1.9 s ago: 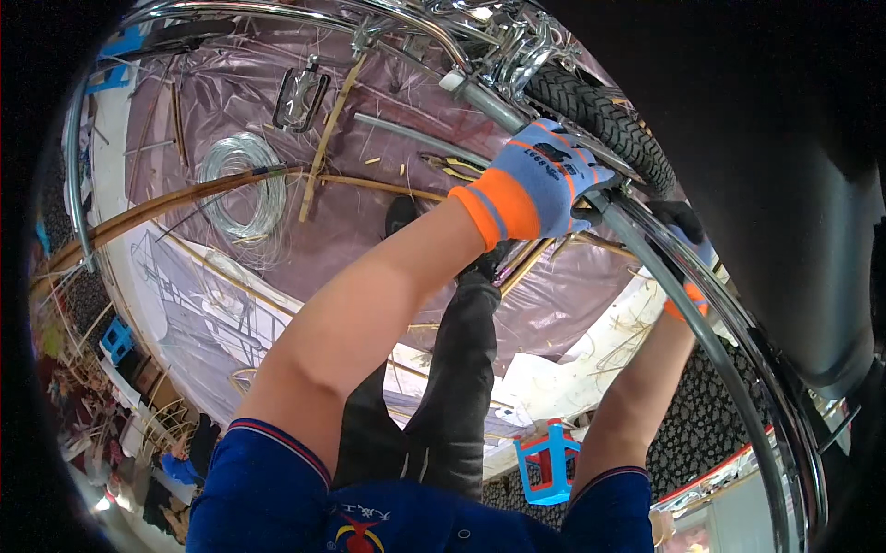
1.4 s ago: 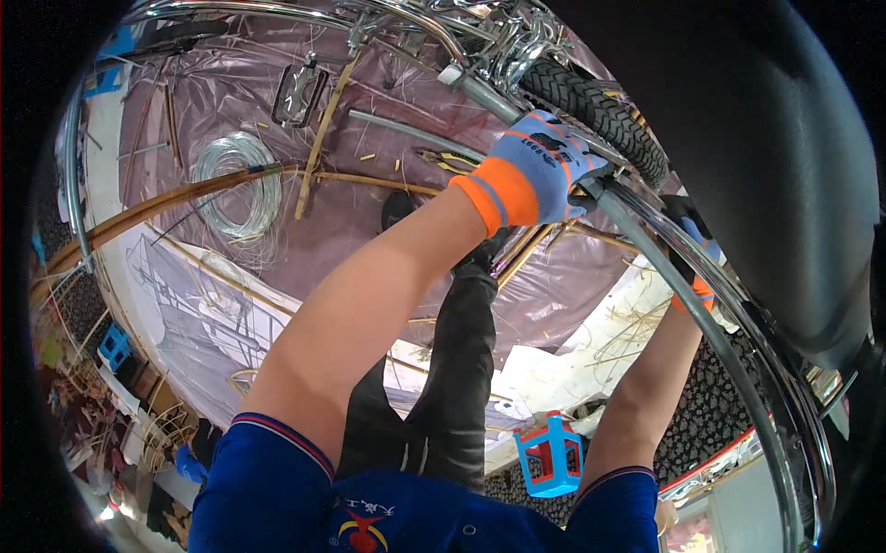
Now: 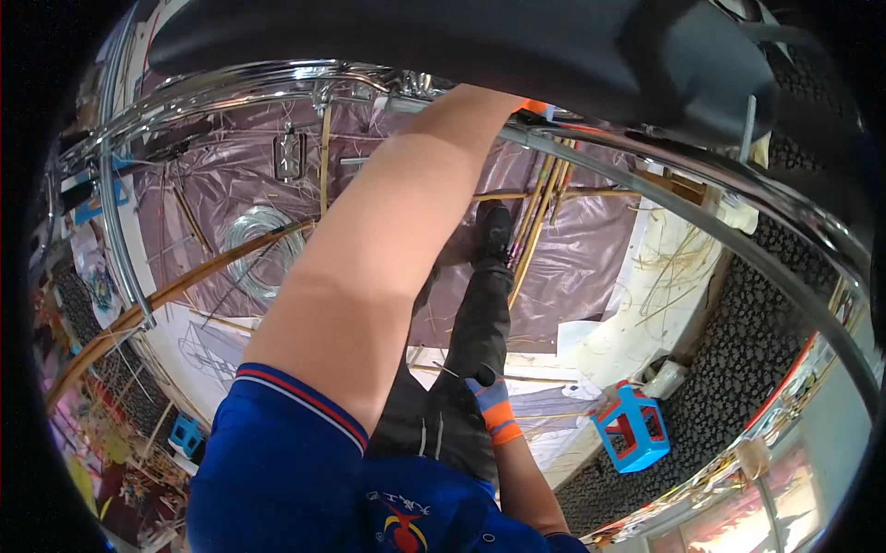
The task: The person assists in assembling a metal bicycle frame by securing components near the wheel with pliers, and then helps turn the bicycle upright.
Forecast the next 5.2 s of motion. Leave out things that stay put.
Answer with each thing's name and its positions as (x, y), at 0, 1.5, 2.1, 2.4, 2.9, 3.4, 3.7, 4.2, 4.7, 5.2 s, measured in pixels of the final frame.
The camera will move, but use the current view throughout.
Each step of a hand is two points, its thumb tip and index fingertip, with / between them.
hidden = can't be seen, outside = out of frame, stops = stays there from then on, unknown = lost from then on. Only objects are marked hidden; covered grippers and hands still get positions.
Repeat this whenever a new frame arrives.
small metal wrench: (458, 375) (461, 344) (520, 336) (611, 324) (749, 359) hidden hidden hidden hidden hidden
left hand: (540, 87)/(531, 72) (470, 167)/(445, 153) (367, 316)/(358, 303) (340, 307)/(335, 292) (337, 363)/(333, 352) (324, 351)/(332, 347) (336, 352)/(340, 350) (362, 319)/(363, 319) (330, 332)/(339, 339) (302, 337)/(310, 333)
right hand: (464, 378)/(477, 365) (475, 352)/(473, 346) (535, 345)/(533, 333) (634, 347)/(629, 324) (786, 394)/(845, 280) unknown

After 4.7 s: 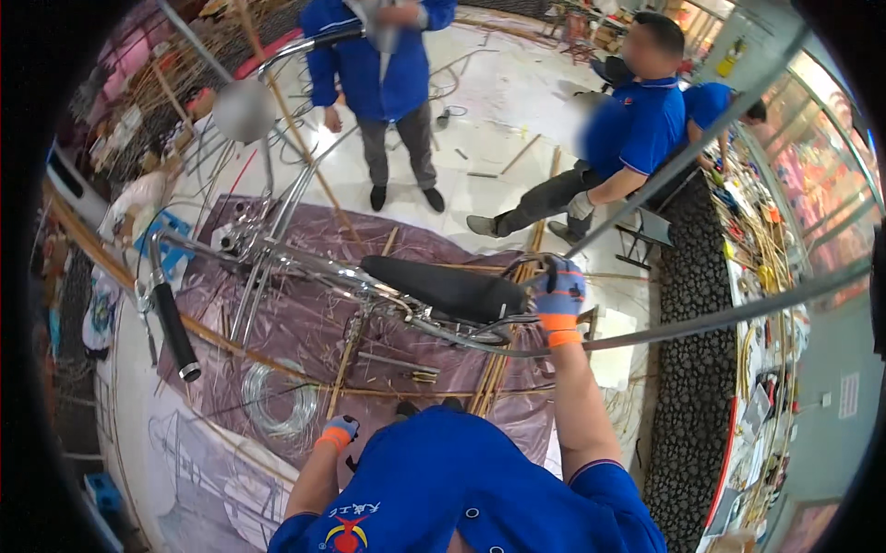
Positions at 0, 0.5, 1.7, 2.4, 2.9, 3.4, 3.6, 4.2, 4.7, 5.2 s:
small metal wrench: (530, 282) hidden hidden hidden hidden hidden hidden hidden (533, 415) (602, 454)
left hand: (354, 421)/(356, 430) (340, 415)/(341, 420) (338, 441)/(339, 446) (339, 439)/(340, 444) (338, 442)/(341, 449) (337, 437)/(337, 441) (338, 438)/(338, 439) (338, 457)/(339, 461) (411, 417)/(411, 414) (543, 370)/(543, 340)
right hand: (549, 276)/(551, 258) (558, 271)/(557, 259) (559, 272)/(557, 260) (557, 276)/(555, 261) (556, 270)/(557, 257) (559, 270)/(559, 256) (566, 270)/(567, 256) (554, 266)/(557, 254) (548, 415)/(549, 406) (613, 460)/(610, 455)

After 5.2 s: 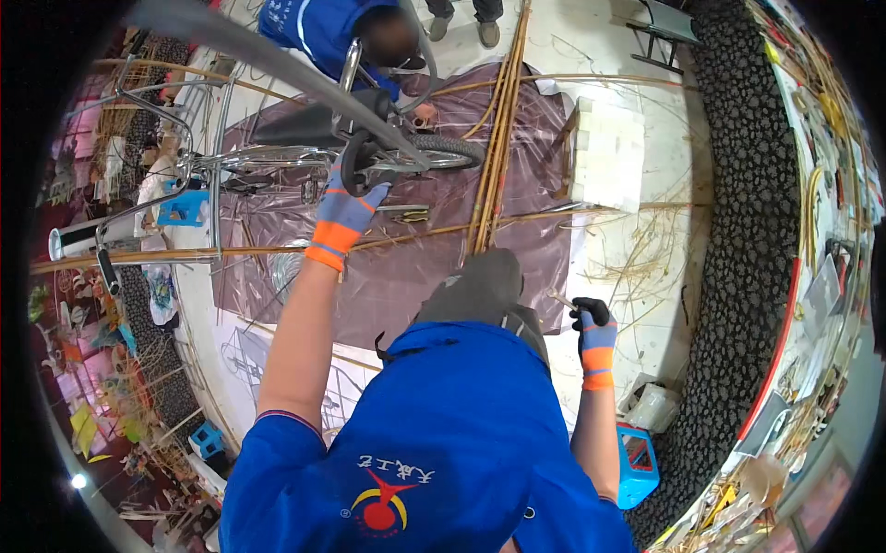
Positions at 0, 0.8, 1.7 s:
small metal wrench: (562, 300) (580, 186) (669, 186)
left hand: (383, 178)/(367, 140) (397, 154)/(395, 143) (379, 147)/(364, 155)
right hand: (579, 312)/(575, 302) (604, 192)/(597, 185) (688, 194)/(680, 185)

